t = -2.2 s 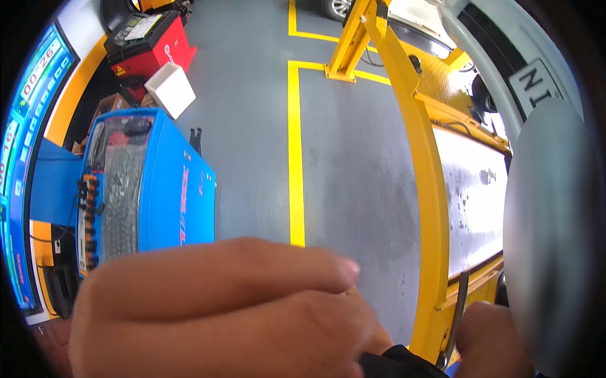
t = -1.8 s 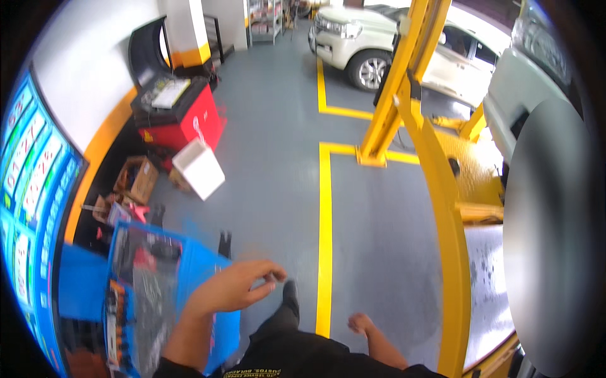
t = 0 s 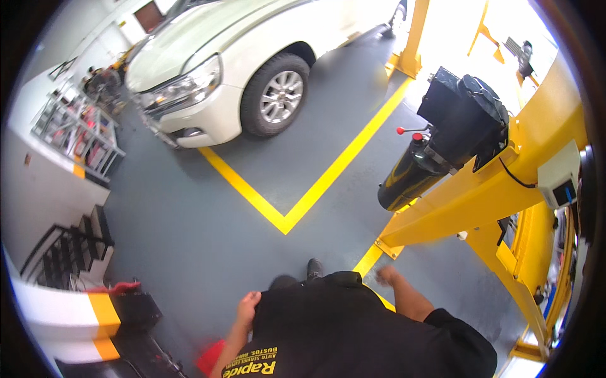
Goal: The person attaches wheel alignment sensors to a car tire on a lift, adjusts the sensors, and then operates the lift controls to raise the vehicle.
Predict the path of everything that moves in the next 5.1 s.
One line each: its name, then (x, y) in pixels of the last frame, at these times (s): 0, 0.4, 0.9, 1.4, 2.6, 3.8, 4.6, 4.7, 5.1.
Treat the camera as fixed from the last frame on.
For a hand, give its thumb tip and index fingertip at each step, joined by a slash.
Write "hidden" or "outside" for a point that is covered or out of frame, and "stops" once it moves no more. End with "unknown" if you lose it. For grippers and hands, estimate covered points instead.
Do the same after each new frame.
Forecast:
silver wheel alignment clamp with large target board: hidden hidden hidden hidden (509, 37) (521, 48) stops
left hand: (261, 294)/(265, 297) (267, 151)/(280, 156) (369, 63)/(374, 72) (421, 45)/(426, 52) (456, 48)/(455, 50) (526, 49)/(529, 50) stops
right hand: (376, 279)/(377, 279) (357, 200)/(357, 204) (344, 182)/(342, 187) (415, 114)/(413, 116) (481, 58)/(480, 61) (527, 46)/(530, 49) stops

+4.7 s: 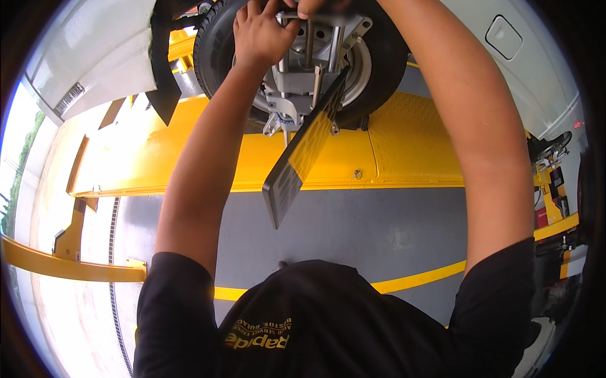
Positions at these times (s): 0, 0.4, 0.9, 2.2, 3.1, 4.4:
left hand: (294, 21)/(278, 2) (290, 20)/(275, 1) (286, 25)/outside (281, 26)/(276, 9) (236, 31)/(231, 21) (267, 109)/(262, 105)
right hand: (294, 18)/(300, 8) (300, 8)/outside (292, 6)/(300, 4) (349, 102)/(348, 101) (303, 21)/(314, 17) (306, 10)/(314, 21)

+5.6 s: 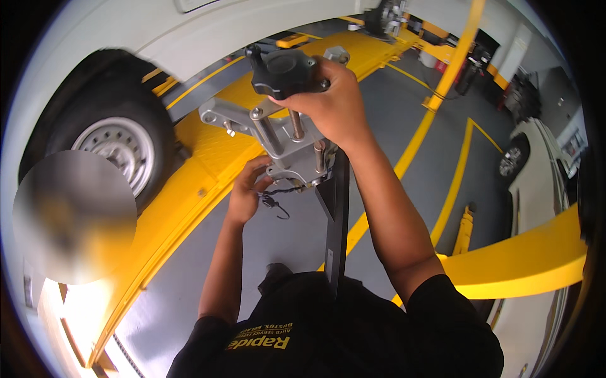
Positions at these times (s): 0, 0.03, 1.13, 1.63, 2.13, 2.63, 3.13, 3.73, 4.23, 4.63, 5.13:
silver wheel alignment clamp with large target board: (305, 159) (318, 156) (484, 107) (500, 100) (509, 96) (512, 91) (506, 79) (486, 62) (466, 42) (447, 30) (428, 22)
left hand: (269, 181)/(268, 164) (276, 177)/(276, 160) (440, 97)/(442, 96) (481, 96)/(481, 94) (498, 89)/(498, 92) (502, 89)/(502, 91) (496, 79)/(496, 81) (478, 64)/(479, 65) (459, 37)/(455, 37) (441, 24)/(438, 24) (422, 17)/(421, 17)
right hand: (281, 98)/(288, 76) (302, 95)/(308, 74) (494, 92)/(498, 91) (507, 89)/(509, 88) (515, 86)/(517, 86) (514, 82)/(516, 82) (508, 71)/(509, 70) (487, 54)/(488, 52) (465, 37)/(465, 36) (446, 26)/(445, 24) (426, 17)/(425, 16)

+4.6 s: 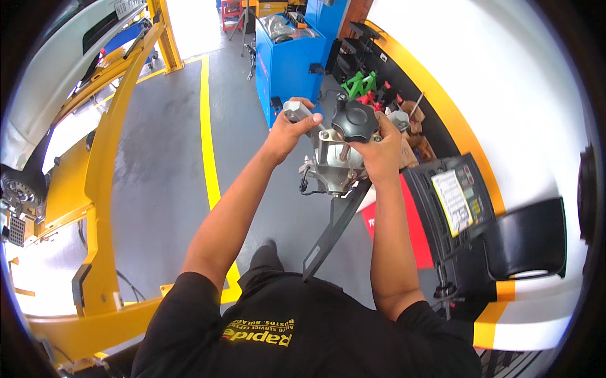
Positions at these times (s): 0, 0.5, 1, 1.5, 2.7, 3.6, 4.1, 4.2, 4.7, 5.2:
silver wheel alignment clamp with large target board: (341, 170) (332, 66) (341, 59) (333, 58) (335, 49) (339, 49) (340, 54) (338, 53) (342, 56) (338, 59)
left hand: (320, 116)/(312, 105) (328, 55)/(322, 56) (328, 63)/(322, 65) (319, 59)/(314, 60) (335, 57)/(331, 51) (336, 49)/(336, 42) (337, 54)/(329, 57) (339, 53)/(331, 54) (336, 56)/(329, 59) (323, 54)/(316, 60)
right hand: (345, 139)/(359, 123) (342, 58)/(348, 52) (342, 70)/(342, 62) (333, 67)/(332, 60) (330, 61)/(329, 57) (333, 60)/(329, 61) stops

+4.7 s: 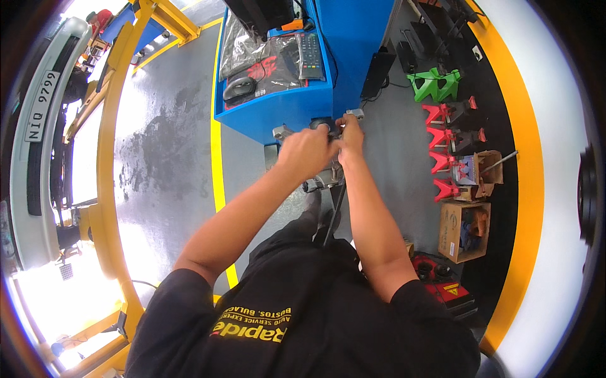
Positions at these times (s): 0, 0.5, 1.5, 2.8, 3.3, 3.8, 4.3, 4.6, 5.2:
silver wheel alignment clamp with large target board: (328, 177) (326, 170) (321, 165) (308, 160) (284, 185) (265, 249) hidden hidden hidden
left hand: (336, 139)/(322, 140) (304, 134)/(295, 139) (303, 127)/(299, 134) (303, 126)/(298, 131) (275, 216)/(268, 210) (244, 308)/(248, 306) (234, 375)/(237, 371) outside outside
right hand: (346, 116)/(339, 124) (339, 115)/(334, 125) (348, 124)/(341, 131) (321, 148)/(318, 128) (322, 153)/(314, 129) (231, 281)/(225, 272) (210, 335)/(208, 331) (193, 367)/(193, 365) outside

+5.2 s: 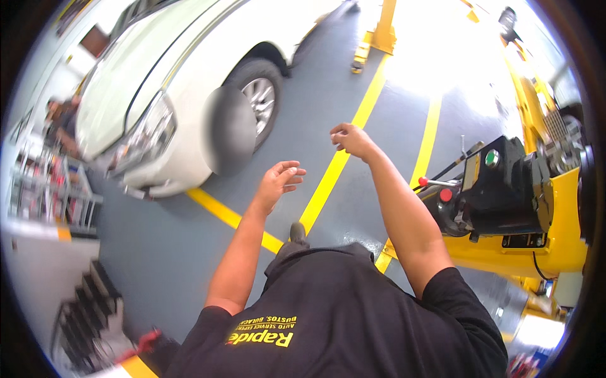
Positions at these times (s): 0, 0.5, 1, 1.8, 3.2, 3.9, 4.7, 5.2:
left hand: (293, 169)/(297, 165) (343, 66)/(346, 70) (368, 44)/(367, 49) (538, 84)/(538, 90) (573, 134)/(573, 134) stops
right hand: (332, 135)/(332, 133) (389, 84)/(388, 86) (487, 85)/(486, 88) unknown

